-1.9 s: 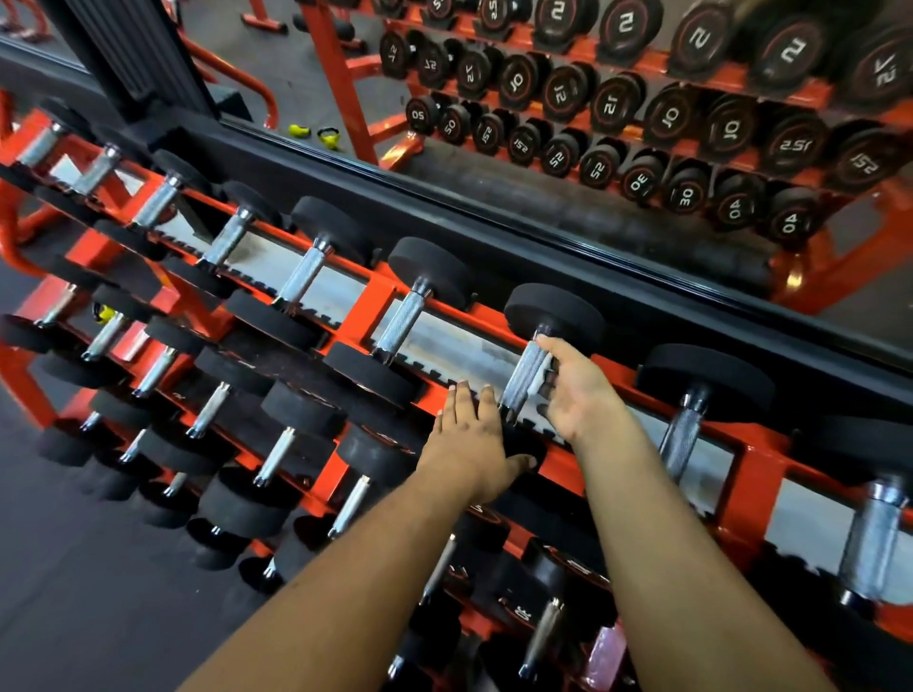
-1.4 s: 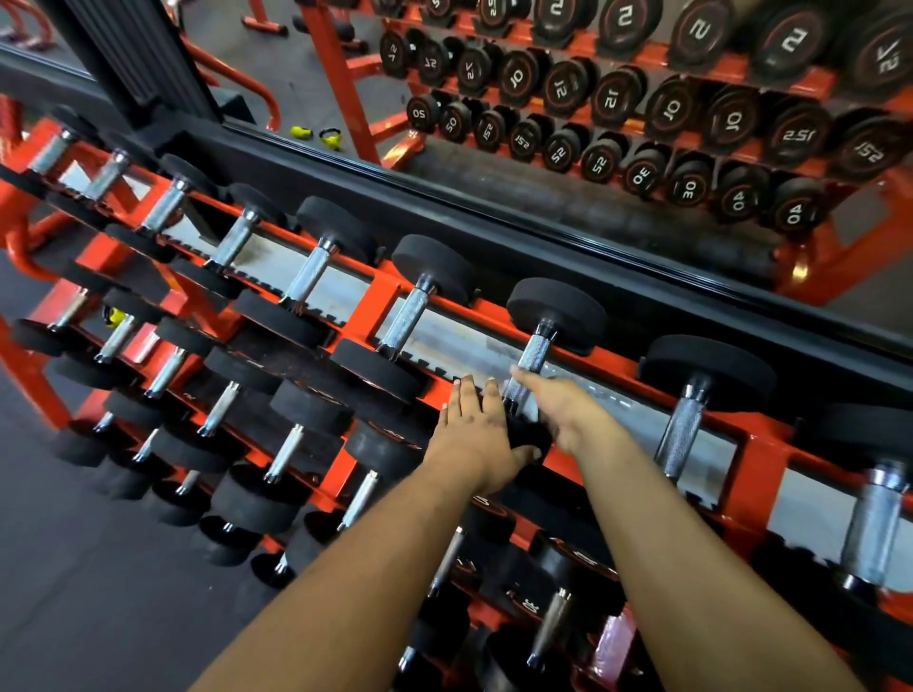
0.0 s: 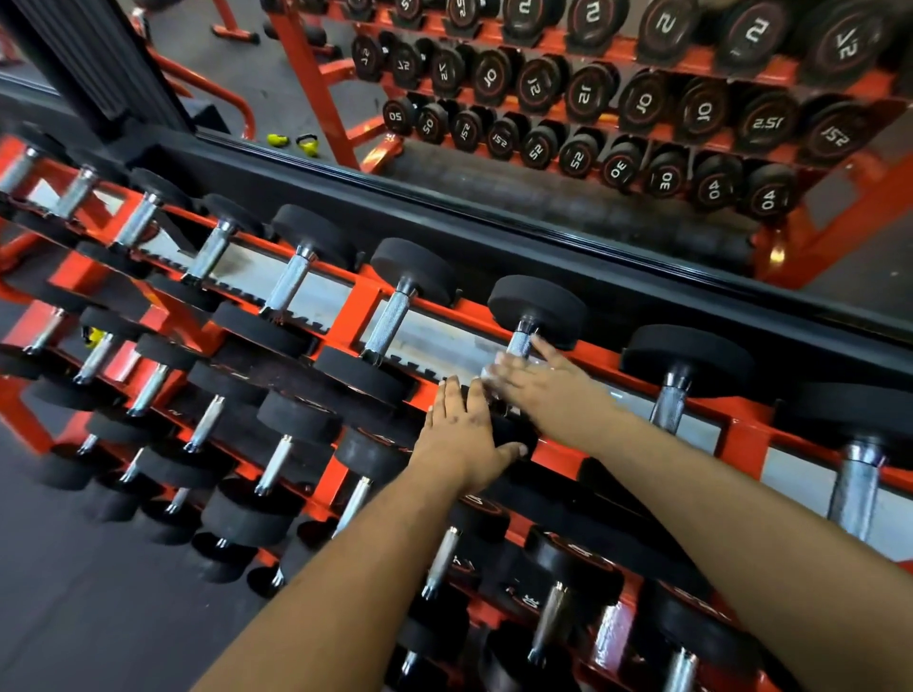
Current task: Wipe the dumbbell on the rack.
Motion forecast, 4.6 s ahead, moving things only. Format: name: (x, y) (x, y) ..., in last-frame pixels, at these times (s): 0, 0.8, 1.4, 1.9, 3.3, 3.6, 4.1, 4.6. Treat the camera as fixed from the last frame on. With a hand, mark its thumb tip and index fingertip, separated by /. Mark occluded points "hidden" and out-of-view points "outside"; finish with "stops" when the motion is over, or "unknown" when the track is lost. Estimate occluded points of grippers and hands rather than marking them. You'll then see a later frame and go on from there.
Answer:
small white cleaning wipe: (495, 374) (503, 357) (520, 390) (516, 351) (662, 420) (653, 446) (672, 394) (654, 430)
left hand: (523, 440)/(471, 371) (521, 439)/(470, 370) (521, 440)/(467, 371) (523, 440)/(470, 370) (629, 486)/(558, 413) (710, 515)/(608, 435) (698, 520)/(606, 429) (700, 522)/(609, 431)
right hand: (528, 400)/(492, 369) (525, 395)/(502, 349) (503, 391)/(498, 386) (518, 332)/(511, 338) (694, 454)/(658, 414) (692, 469)/(640, 439) (711, 442)/(661, 386) (687, 455)/(639, 414)

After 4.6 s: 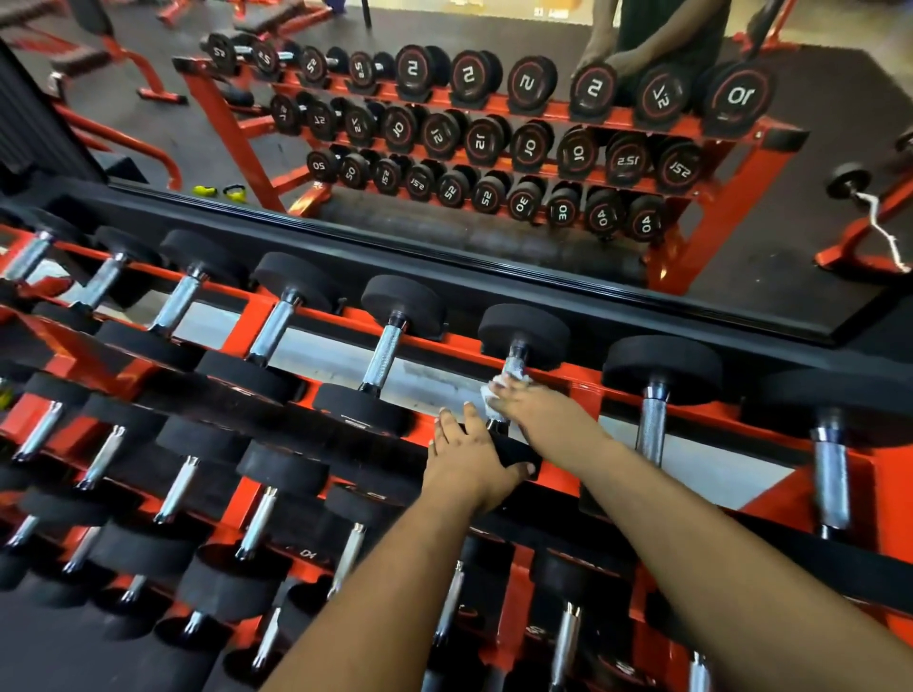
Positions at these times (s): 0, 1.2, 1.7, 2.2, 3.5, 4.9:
small white cleaning wipe: (498, 394) (503, 386) (502, 376) (506, 382) (511, 363) (519, 376)
right hand: (525, 412)/(485, 382) (489, 371)/(488, 378) (487, 354)/(490, 365) (496, 353)/(489, 373) (542, 388)/(494, 364) (518, 396)/(517, 362)

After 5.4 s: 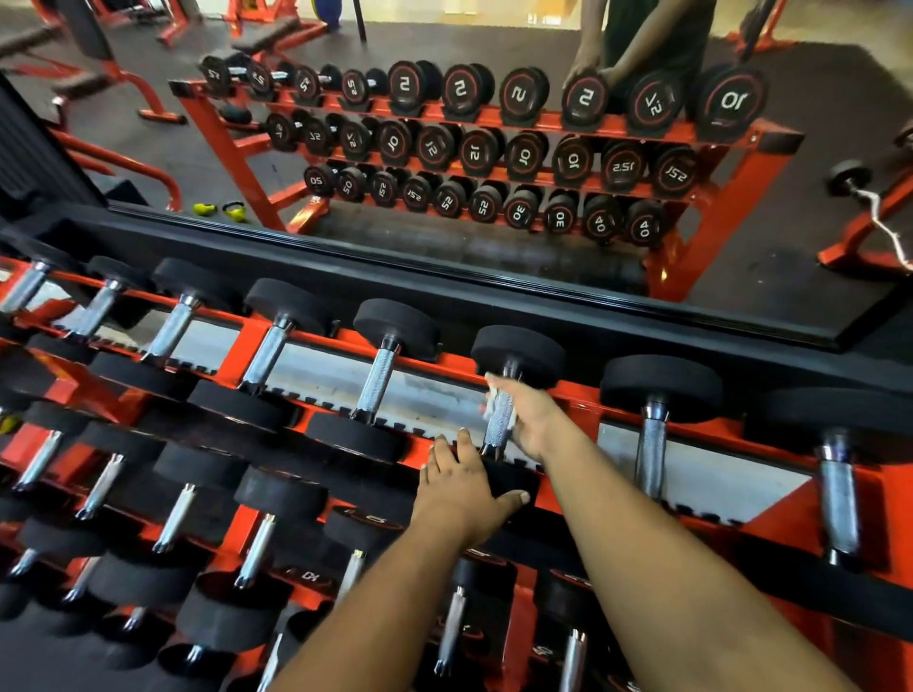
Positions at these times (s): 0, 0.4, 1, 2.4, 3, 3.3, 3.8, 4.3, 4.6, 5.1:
small white cleaning wipe: (496, 405) (516, 433) (625, 529) outside outside outside outside outside outside outside
left hand: (526, 487)/(456, 423) (525, 488)/(457, 424) (580, 535)/(560, 522) outside outside outside outside outside outside outside
right hand: (485, 379)/(484, 393) (501, 431)/(502, 450) (631, 529)/(622, 509) outside outside outside outside outside outside outside

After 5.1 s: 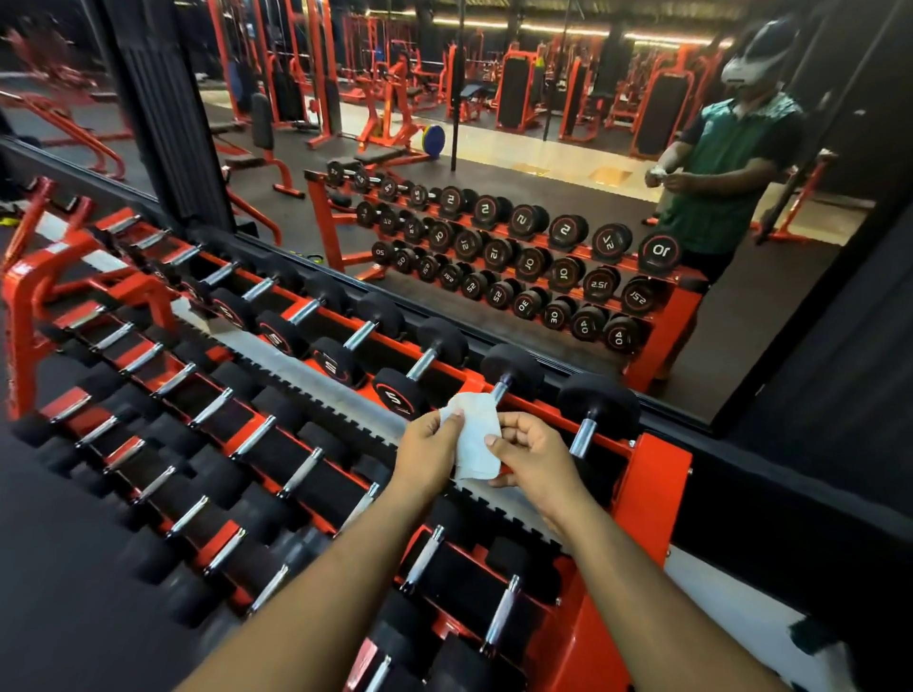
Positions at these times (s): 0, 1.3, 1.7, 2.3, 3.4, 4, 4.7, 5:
small white cleaning wipe: (472, 435) (561, 527) (572, 505) (587, 436) (486, 401) stops
left hand: (455, 413)/(467, 432) (523, 472)/(529, 512) (564, 512)/(556, 502) (583, 436)/(578, 445) (507, 435)/(454, 402) stops
right hand: (490, 439)/(489, 421) (569, 539)/(553, 509) (580, 490)/(569, 478) (597, 418)/(596, 423) (494, 435)/(468, 415) (497, 431)/(479, 412) (496, 432)/(482, 408) (498, 436)/(475, 418)

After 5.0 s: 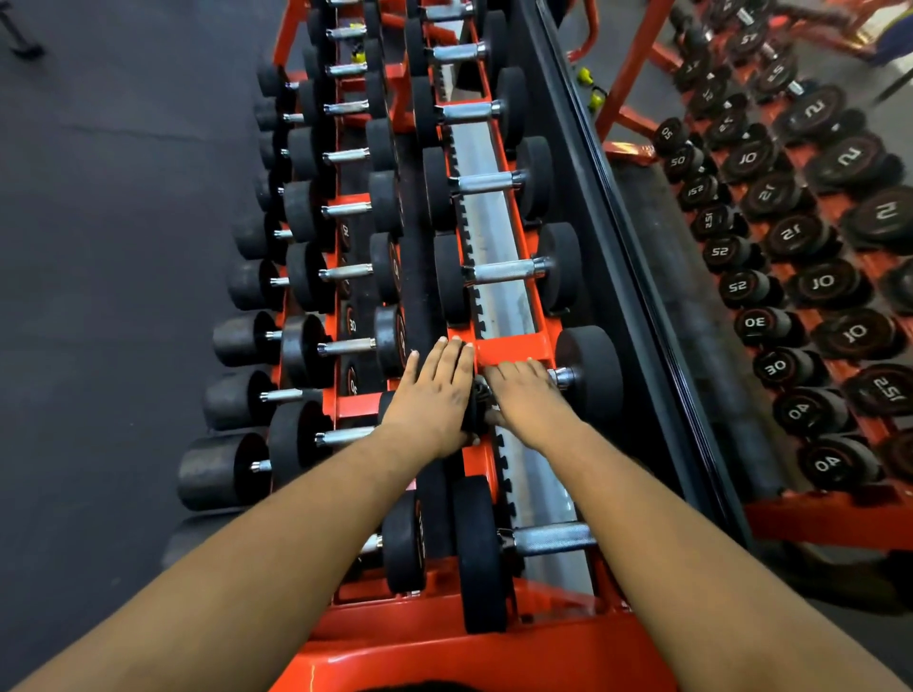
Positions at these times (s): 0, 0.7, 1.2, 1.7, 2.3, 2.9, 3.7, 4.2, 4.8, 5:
small white cleaning wipe: (514, 385) (510, 403) (507, 417) (510, 383) (499, 390) (531, 375) (518, 375) (520, 374) (522, 374) (516, 370)
right hand: (487, 421)/(489, 379) (477, 397)/(479, 373) (523, 431)/(510, 407) (527, 371)/(522, 367) (504, 377)/(492, 375) (507, 396)/(520, 358) (492, 396)/(498, 378) (480, 367)/(485, 380) (499, 399)/(513, 362) (496, 401)/(497, 360)

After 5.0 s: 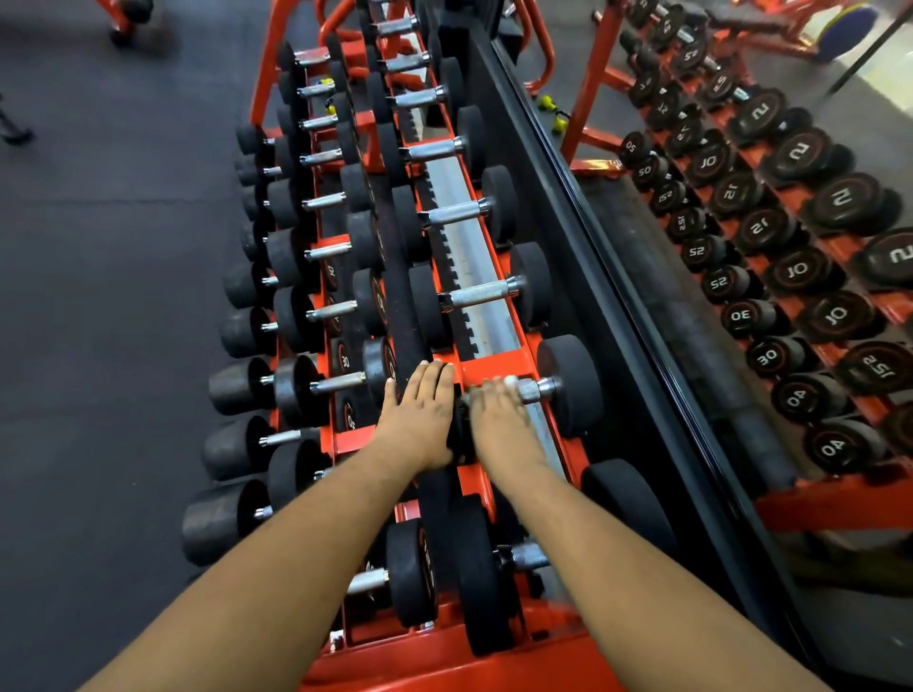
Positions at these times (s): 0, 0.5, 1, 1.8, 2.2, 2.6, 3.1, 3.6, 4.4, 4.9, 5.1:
small white cleaning wipe: (499, 387) (481, 402) (556, 532) (562, 533) (565, 534) (551, 547) (564, 578) (548, 577) (573, 544) (577, 551) (570, 546)
left hand: (453, 450)/(443, 360) (443, 449)/(440, 368) (521, 599)/(480, 493) (508, 650)/(491, 503) stops
right hand: (483, 419)/(480, 379) (487, 432)/(463, 396) (514, 568)/(498, 513) (510, 550)/(517, 538) (552, 575)/(552, 526) (557, 587)/(536, 521) (553, 593)/(558, 571) (549, 545)/(557, 553) (589, 516)/(569, 512) (594, 524)/(577, 521) (594, 516)/(573, 511)

